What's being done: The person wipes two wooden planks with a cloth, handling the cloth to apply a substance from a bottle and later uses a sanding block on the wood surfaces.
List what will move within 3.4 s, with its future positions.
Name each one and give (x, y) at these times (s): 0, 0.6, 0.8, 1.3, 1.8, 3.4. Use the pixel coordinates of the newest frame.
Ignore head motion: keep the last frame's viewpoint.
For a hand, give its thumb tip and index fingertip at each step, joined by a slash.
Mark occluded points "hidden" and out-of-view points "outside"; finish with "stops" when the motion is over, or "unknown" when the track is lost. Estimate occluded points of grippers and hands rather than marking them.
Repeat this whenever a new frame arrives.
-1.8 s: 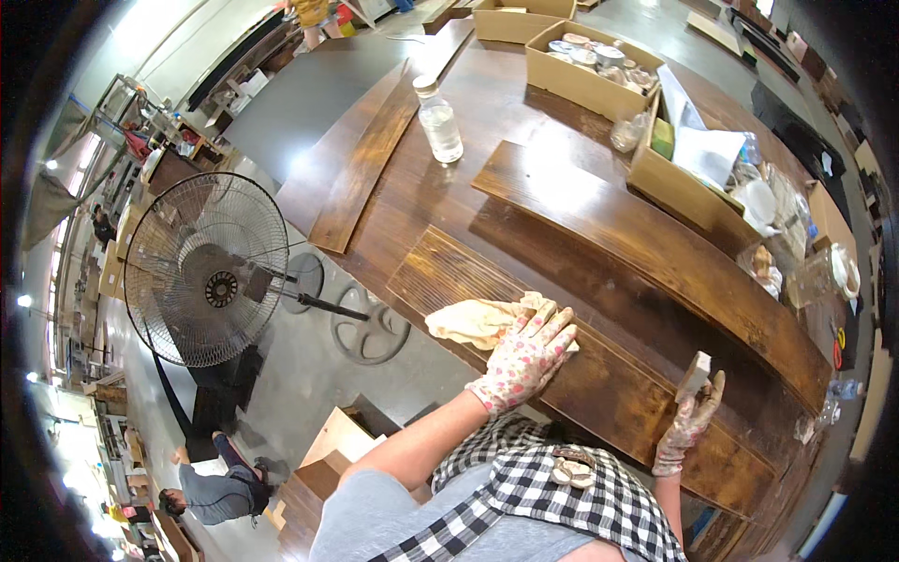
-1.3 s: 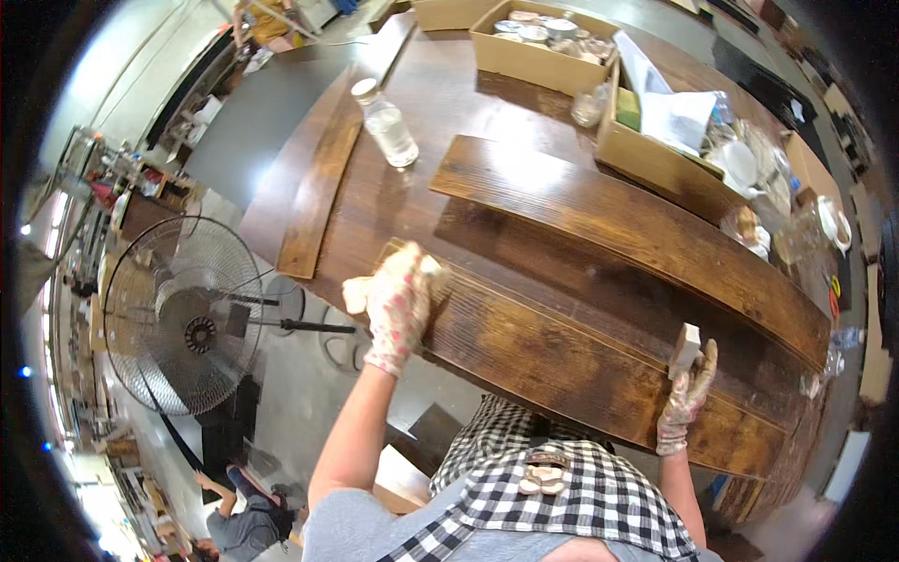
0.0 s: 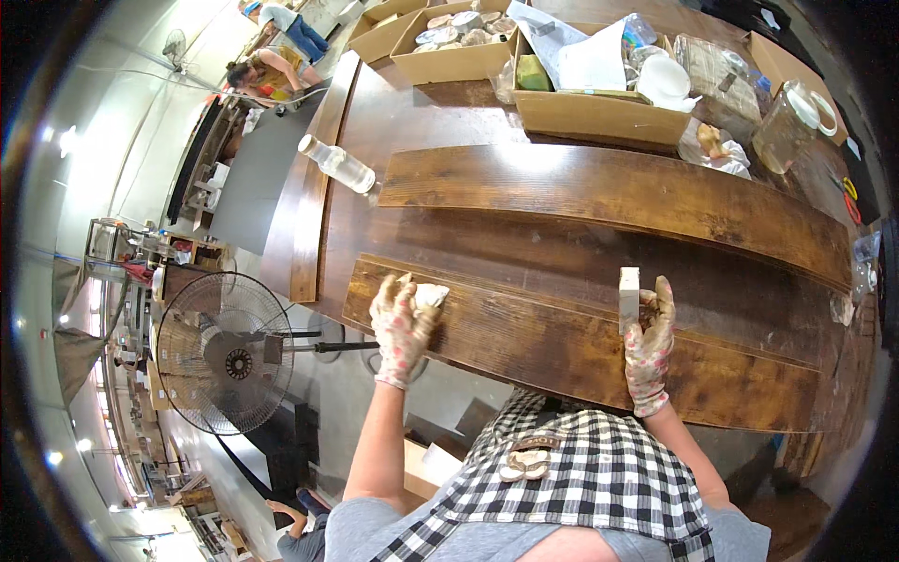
stained cream cloth: (421, 299) (298, 210) (293, 144) (325, 144) (335, 145) (396, 259)
grey sanding block: (629, 298) (653, 295) (669, 294) (678, 297) (681, 295) (667, 291)
clear bottle with white cap: (339, 166) (339, 166) (339, 166) (339, 166) (346, 168) (332, 187)
left hand: (425, 307)/(409, 285) (287, 202)/(287, 191) (287, 138)/(289, 128) (328, 141)/(317, 126) (343, 146)/(331, 136) (390, 260)/(389, 240)
right hand: (628, 321)/(660, 280) (649, 317)/(685, 283) (664, 312)/(700, 287) (670, 312)/(708, 294) (680, 314)/(709, 291) (667, 308)/(693, 283)

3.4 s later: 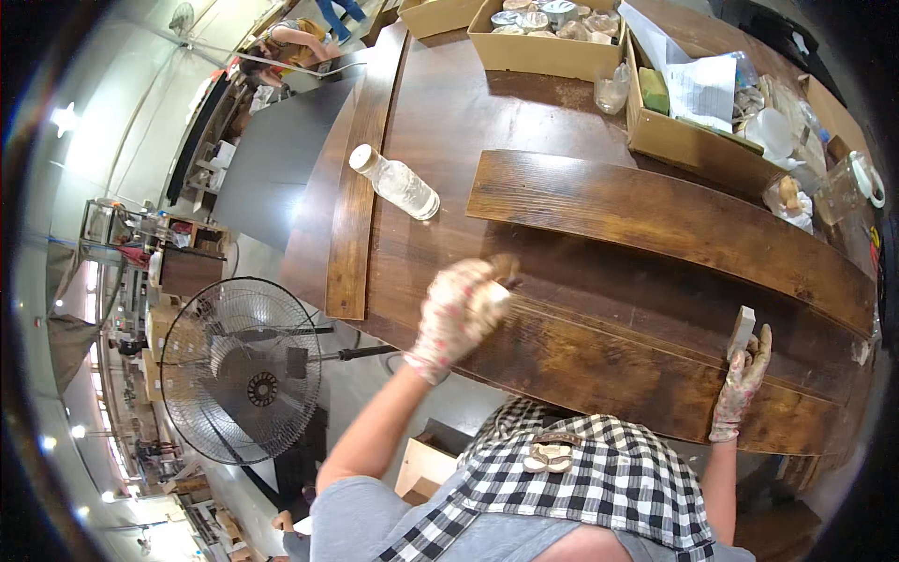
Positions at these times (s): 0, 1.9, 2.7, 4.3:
stained cream cloth: (492, 288) (475, 334) (624, 338) (714, 373)
grey sanding block: (742, 333) (737, 327) (783, 332) (853, 375)
left hand: (486, 289)/(481, 263) (507, 338)/(504, 306) (660, 366)/(671, 339) (733, 392)/(743, 364)
right hand: (743, 350)/(763, 327) (736, 344)/(765, 324) (778, 351)/(800, 335) (851, 388)/(857, 377)

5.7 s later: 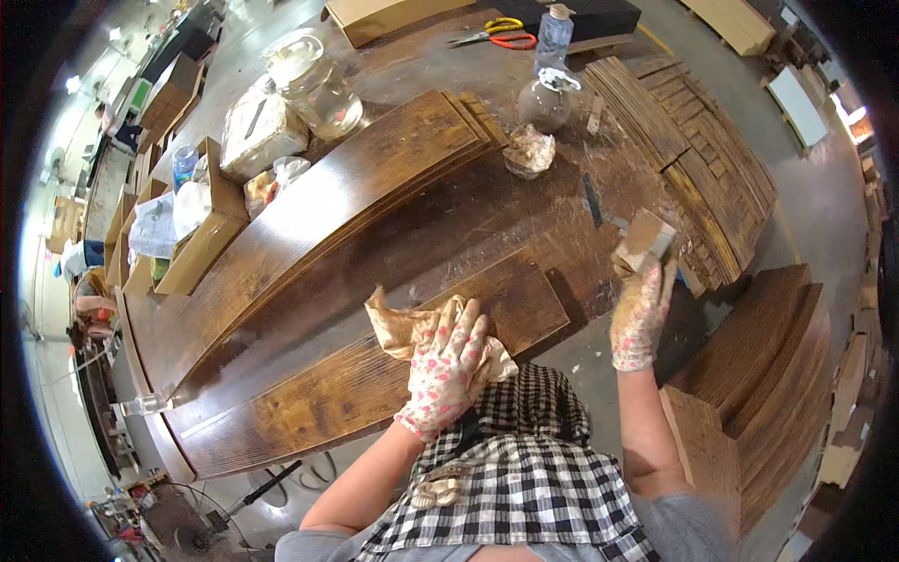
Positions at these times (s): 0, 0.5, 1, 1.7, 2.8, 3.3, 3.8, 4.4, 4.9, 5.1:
stained cream cloth: (421, 334) (403, 377) (458, 323) (347, 364) (237, 439) (229, 431) (226, 450) (196, 472) (265, 442) (256, 444)
grey sanding block: (645, 240) (565, 231) (515, 226) (535, 222) (517, 221) (346, 302) (427, 252) (436, 242) (407, 253) (377, 266)
left hand: (496, 355)/(491, 310) (476, 396)/(474, 361) (520, 373)/(522, 337) (406, 355)/(388, 327) (257, 408)/(248, 389) (247, 410)/(239, 403) (238, 440)/(221, 429) (187, 462)/(177, 457) (301, 443)/(289, 423) (296, 440)/(282, 420)
right hand: (653, 261)/(655, 240) (582, 245)/(586, 219) (540, 228)/(530, 202) (554, 241)/(560, 209) (539, 231)/(555, 194) (372, 313)/(389, 254) (454, 255)/(485, 216) (462, 246)/(489, 209) (437, 258)/(462, 221) (405, 273)/(422, 233)

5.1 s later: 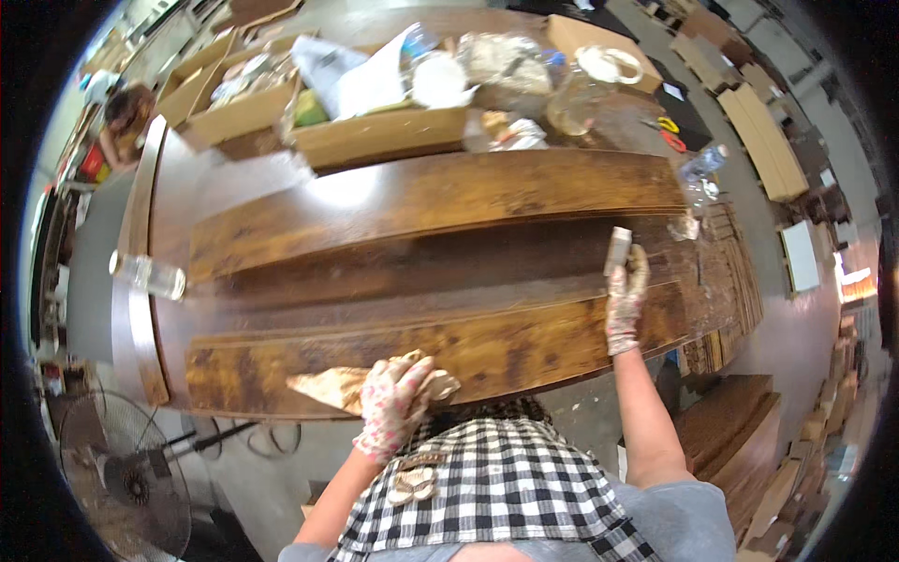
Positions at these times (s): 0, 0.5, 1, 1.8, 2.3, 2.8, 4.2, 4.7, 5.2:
stained cream cloth: (358, 385) (450, 354) (455, 349) (465, 341) (440, 349) (429, 351) (283, 344) (271, 349) (268, 347)
grey sanding block: (618, 250) (609, 176) stops
thin dark scraper blade: (698, 270) (698, 270) (698, 270) (661, 302) (660, 300) hidden hidden hidden hidden
left hand: (429, 389)/(432, 360) (500, 354)/(505, 331) (486, 348)/(492, 324) (503, 342)/(515, 322) (486, 365)/(501, 346) (481, 369)/(494, 349) (311, 327)/(309, 310) (309, 327)/(307, 310) (317, 322)/(313, 306)
right hand: (617, 265)/(635, 244) (601, 194)/(620, 168) (692, 274)/(697, 273) (668, 315)/(668, 309) (655, 310)/(653, 308) (651, 310)/(652, 307) (511, 353)/(511, 340) (534, 351)/(534, 340) (537, 340)/(536, 331)

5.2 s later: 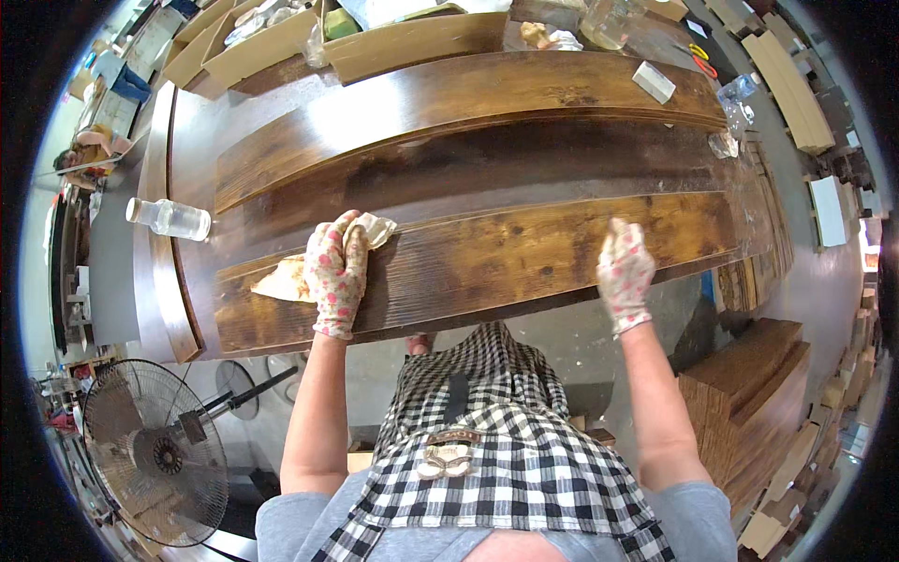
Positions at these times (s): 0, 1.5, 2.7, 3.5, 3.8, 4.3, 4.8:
stained cream cloth: (306, 267) (230, 283) (236, 306) (228, 304) (226, 312) (190, 317) (212, 291)
left hand: (360, 232)/(355, 216) (236, 271)/(235, 255) (231, 291)/(236, 277) (221, 295)/(226, 280) (208, 307)/(214, 293) (172, 313)/(173, 298) (195, 277)/(202, 256)
right hand: (597, 239)/(595, 230) (364, 277)/(366, 280) (382, 287)/(377, 264) (310, 306)/(306, 288) (256, 340)/(247, 324) (251, 347)/(238, 327) (416, 268)/(414, 257)

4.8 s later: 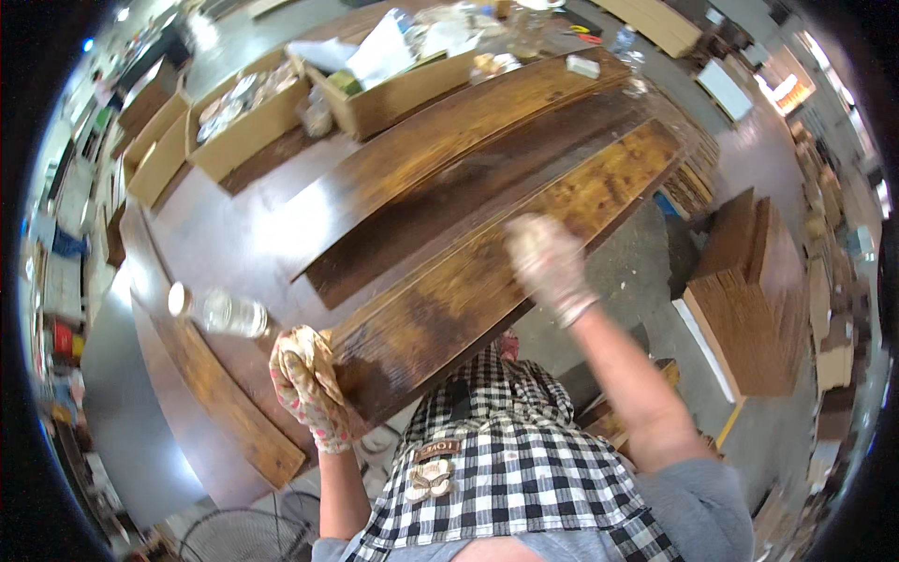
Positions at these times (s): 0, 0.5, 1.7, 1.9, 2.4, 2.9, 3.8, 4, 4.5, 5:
stained cream cloth: (315, 365) (409, 320) (539, 220) (433, 305) (313, 420) (514, 238) (518, 246) (515, 264) (437, 282) (417, 300)
left hand: (288, 357)/(286, 334) (404, 304)/(408, 288) (574, 223)/(567, 196) (450, 273)/(430, 259) (291, 425)/(275, 424) (501, 230)/(482, 223) (521, 260)/(476, 266) (504, 270)/(470, 277) (403, 303)/(381, 291) (308, 337)/(283, 331)
right hand: (519, 248)/(512, 241) (560, 199)/(561, 209) (618, 127)/(615, 114) (599, 147)/(592, 135) (600, 141)/(591, 133) (531, 213)/(491, 221) (515, 231)/(491, 228) (513, 250)/(490, 247) (437, 270)/(428, 260) (397, 288)/(391, 270)

